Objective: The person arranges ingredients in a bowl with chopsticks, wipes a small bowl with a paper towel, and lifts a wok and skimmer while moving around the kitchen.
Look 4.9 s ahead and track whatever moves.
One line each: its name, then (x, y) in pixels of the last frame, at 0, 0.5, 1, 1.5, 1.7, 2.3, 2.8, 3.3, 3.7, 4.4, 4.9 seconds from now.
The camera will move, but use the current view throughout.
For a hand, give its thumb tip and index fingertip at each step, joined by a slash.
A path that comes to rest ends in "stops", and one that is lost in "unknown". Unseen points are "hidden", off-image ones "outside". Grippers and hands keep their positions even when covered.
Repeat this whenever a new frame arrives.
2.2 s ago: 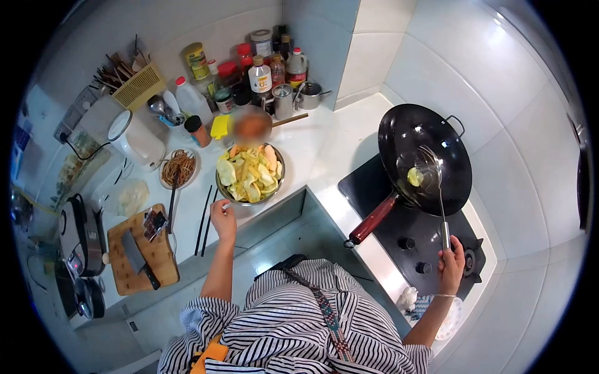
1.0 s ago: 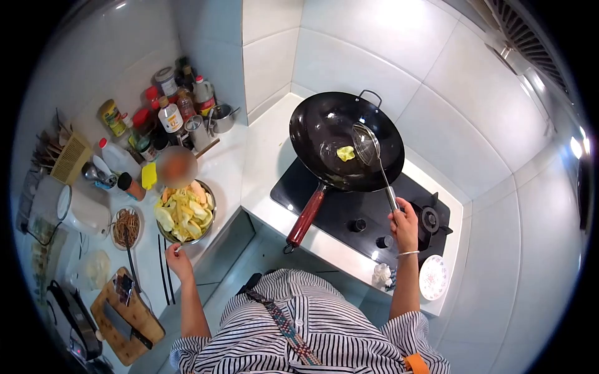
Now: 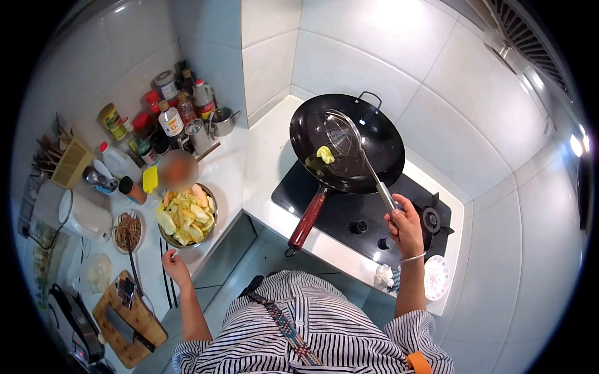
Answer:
metal mesh skimmer: (361, 152) (353, 160) (384, 152) (383, 157) (382, 154) (376, 154) (374, 157) (372, 157) (373, 157) (371, 159) (362, 149)
small piece of cabbage: (325, 154) (328, 154) (342, 151) stops

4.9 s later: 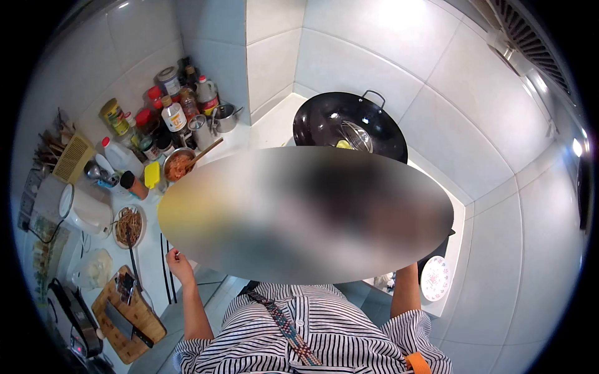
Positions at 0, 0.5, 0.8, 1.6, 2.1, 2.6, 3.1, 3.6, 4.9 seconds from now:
metal mesh skimmer: (365, 148) (365, 157) (363, 160) (358, 161) (355, 162) (351, 171) stops
frosted glass cabinet door: (227, 247) (227, 247) (227, 247) (227, 247) (227, 247) (227, 247) (229, 246) (261, 266) (291, 241)
left hand: (181, 254)/(180, 249) (181, 255)/(180, 251) (180, 259)/(178, 254) (184, 257)/(183, 256) (208, 281)/(207, 275) (225, 322)/(221, 316) (226, 347)/(223, 342) (211, 321)/(208, 316) (203, 212)/(197, 209)
right hand: (391, 208)/(391, 197) (388, 210)/(390, 197) (392, 209)/(393, 196) (391, 202)/(392, 193) (372, 214)/(373, 199) (271, 285)/(262, 283) (198, 263)/(193, 266) (253, 287)/(254, 286) (304, 268)/(306, 257)

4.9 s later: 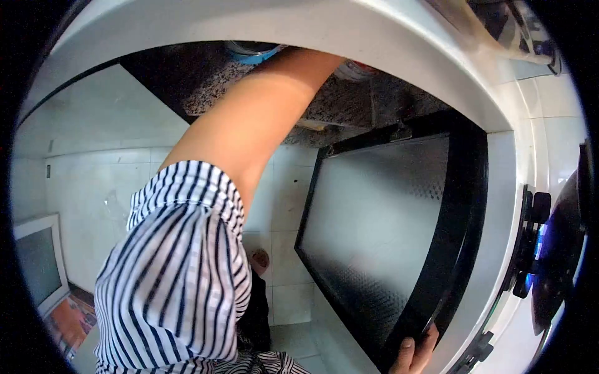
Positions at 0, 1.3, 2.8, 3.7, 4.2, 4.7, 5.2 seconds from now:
frosted glass cabinet door: (384, 234) (213, 179) hidden hidden hidden hidden hidden

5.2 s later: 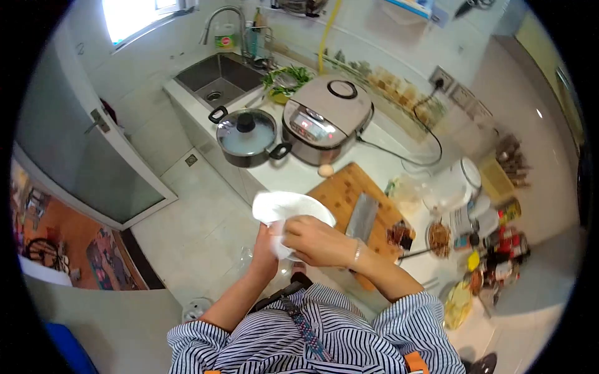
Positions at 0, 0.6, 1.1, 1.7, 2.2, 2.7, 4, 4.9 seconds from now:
small white bowl: (285, 245) (358, 315) outside outside outside outside outside outside
white paper towel: (288, 213) (361, 297) outside outside outside outside outside outside
left hand: (275, 224)/(279, 208) (345, 310)/(350, 287) outside/(419, 365) outside outside outside/(436, 372) outside outside
right hand: (294, 250)/(286, 242) (336, 318)/(341, 310) outside outside outside outside outside outside

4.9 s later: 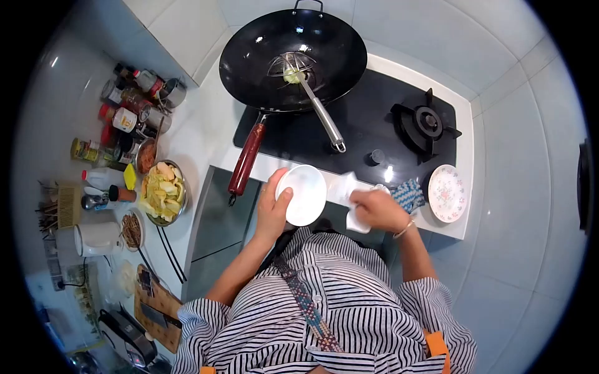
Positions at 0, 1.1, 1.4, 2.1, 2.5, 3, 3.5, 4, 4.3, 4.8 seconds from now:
metal mesh skimmer: (304, 84) (304, 84) (298, 76) (315, 72) (288, 68) (303, 60) (304, 65) (313, 52) (316, 51) (321, 50)
small piece of cabbage: (293, 76) (293, 76) (293, 76) (276, 81) (241, 85) (250, 86) (258, 78) stops
small white bowl: (301, 194) (271, 204) (247, 211) (228, 213) (227, 213) stops
white paper towel: (354, 200) (361, 185) stops
left hand: (289, 191)/(285, 173) (256, 198)/(257, 186) (231, 208)/(234, 196) (212, 213)/(215, 203) unknown
right hand: (359, 211)/(355, 208) (374, 147)/(376, 142) (317, 134)/(318, 109) (345, 109)/(341, 93) (334, 118)/(327, 94) (341, 116)/(335, 91) (338, 118)/(332, 98) (345, 114)/(342, 91) (349, 114)/(348, 89) (354, 115)/(353, 90)

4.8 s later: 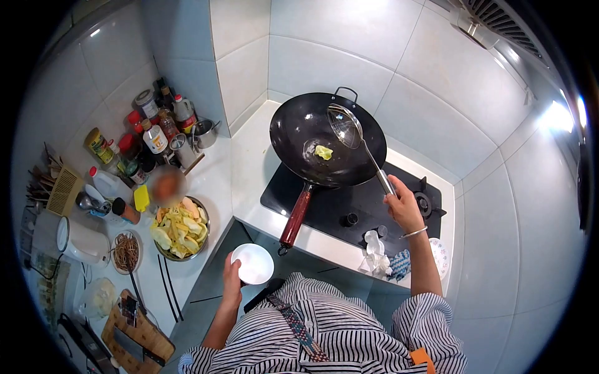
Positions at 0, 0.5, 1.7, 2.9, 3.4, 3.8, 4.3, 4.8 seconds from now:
metal mesh skimmer: (363, 142) (362, 144) (328, 157) (321, 154) (322, 151) (323, 149) (317, 163) (320, 162)
small piece of cabbage: (323, 152) (323, 152) (304, 157) (280, 144) (281, 144) (282, 144) (275, 146) (276, 148)
right hand: (389, 197)/(388, 179) (386, 196)/(386, 177) (355, 202)/(352, 186) (350, 196)/(346, 182) unknown

